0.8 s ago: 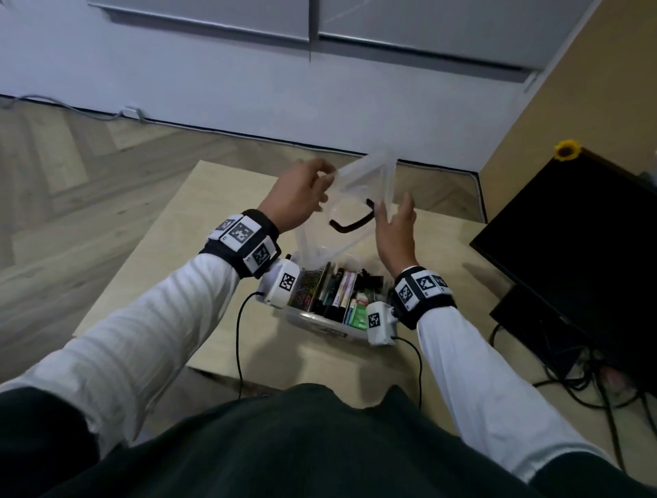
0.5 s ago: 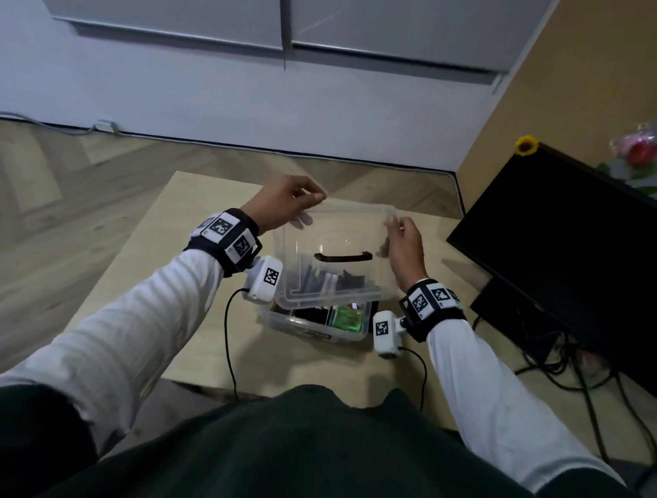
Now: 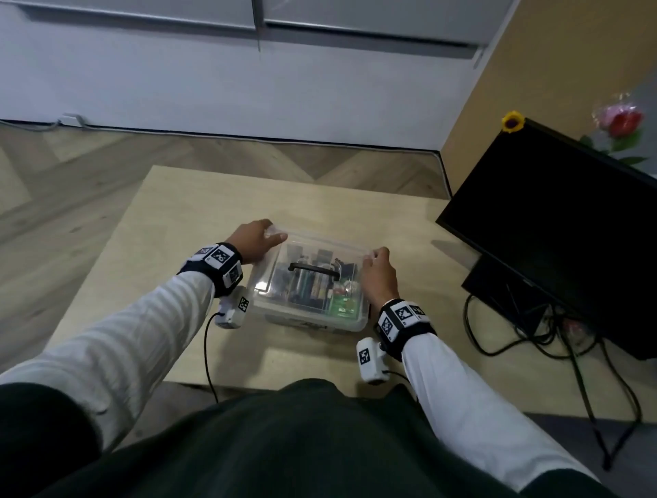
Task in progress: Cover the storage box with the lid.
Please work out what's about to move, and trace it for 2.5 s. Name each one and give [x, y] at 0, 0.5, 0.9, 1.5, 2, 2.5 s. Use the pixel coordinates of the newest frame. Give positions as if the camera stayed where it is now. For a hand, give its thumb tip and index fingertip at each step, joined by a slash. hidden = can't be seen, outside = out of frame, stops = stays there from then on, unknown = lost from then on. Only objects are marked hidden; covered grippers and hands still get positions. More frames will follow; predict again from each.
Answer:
left hand: [286, 234]/[271, 230] [278, 243]/[271, 236] [283, 241]/[275, 236] [282, 244]/[265, 240] [297, 256]/[276, 231] [297, 256]/[277, 238]
right hand: [370, 256]/[371, 258] [361, 257]/[368, 254] [365, 264]/[368, 260] [363, 259]/[367, 264] [361, 257]/[364, 258] [355, 253]/[367, 252]

